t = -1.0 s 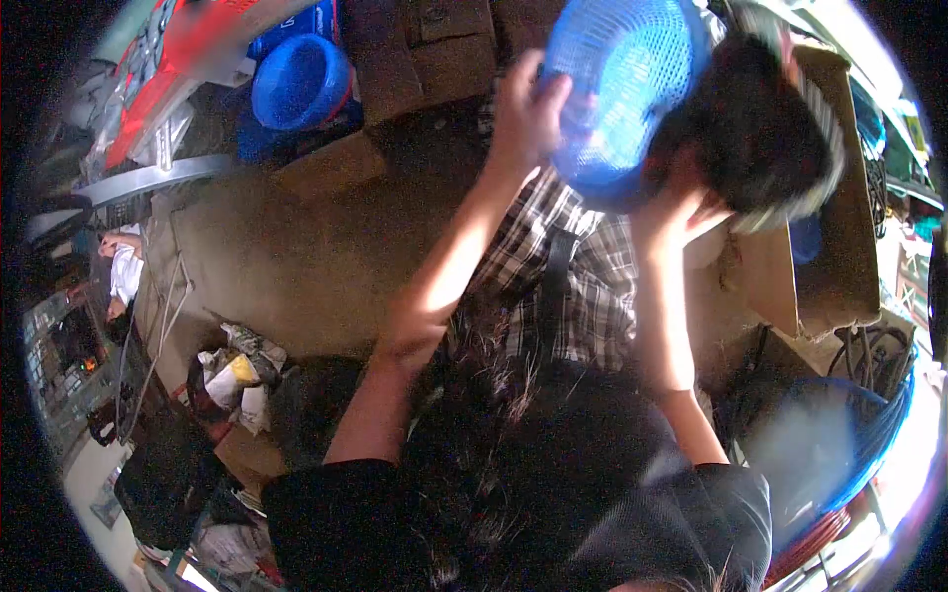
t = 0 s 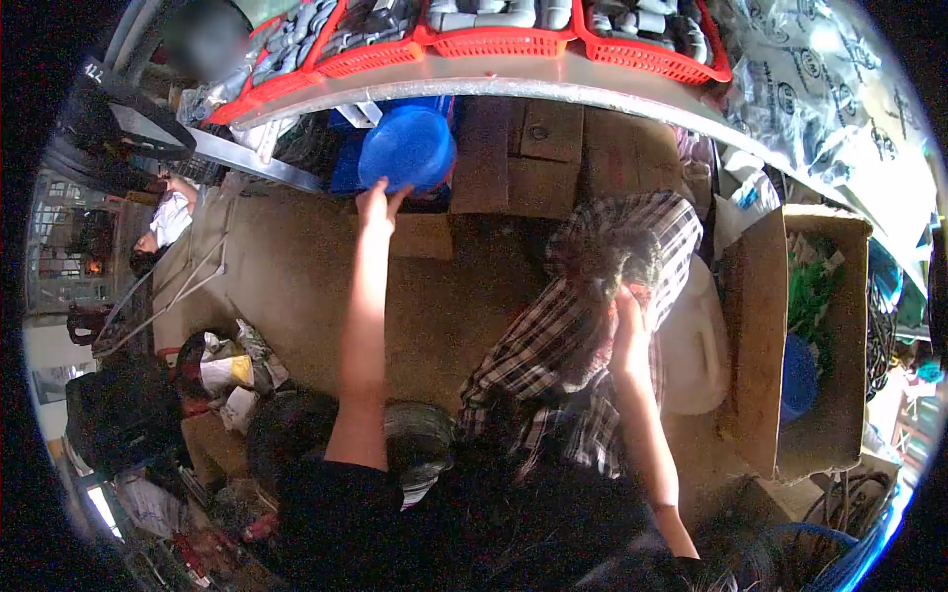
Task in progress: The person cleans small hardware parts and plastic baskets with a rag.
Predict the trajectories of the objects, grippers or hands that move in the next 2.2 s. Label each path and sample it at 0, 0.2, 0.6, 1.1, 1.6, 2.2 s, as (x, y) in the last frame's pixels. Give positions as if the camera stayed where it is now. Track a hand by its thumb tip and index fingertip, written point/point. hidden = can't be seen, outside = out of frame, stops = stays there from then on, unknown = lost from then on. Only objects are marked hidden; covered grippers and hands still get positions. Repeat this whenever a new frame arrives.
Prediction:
blue plastic mesh basket: (406, 149) (410, 151) (412, 151) (417, 150) (425, 151) (425, 151)
blue plastic mesh basket: hidden hidden (408, 140) (417, 142) (649, 226) (635, 230)
dark dirty rag: (607, 281) (733, 328) (793, 462) (789, 451) (687, 311) (612, 259)
left hand: (387, 178)/(382, 171) (387, 163)/(366, 163) (437, 175)/(422, 153) (448, 177)/(437, 146) (610, 262)/(594, 187) (566, 252)/(564, 217)
right hand: (626, 291)/(631, 273) (750, 343)/(780, 325) (811, 411)/(819, 412) (797, 398)/(803, 397) (663, 325)/(667, 309) (592, 288)/(615, 246)

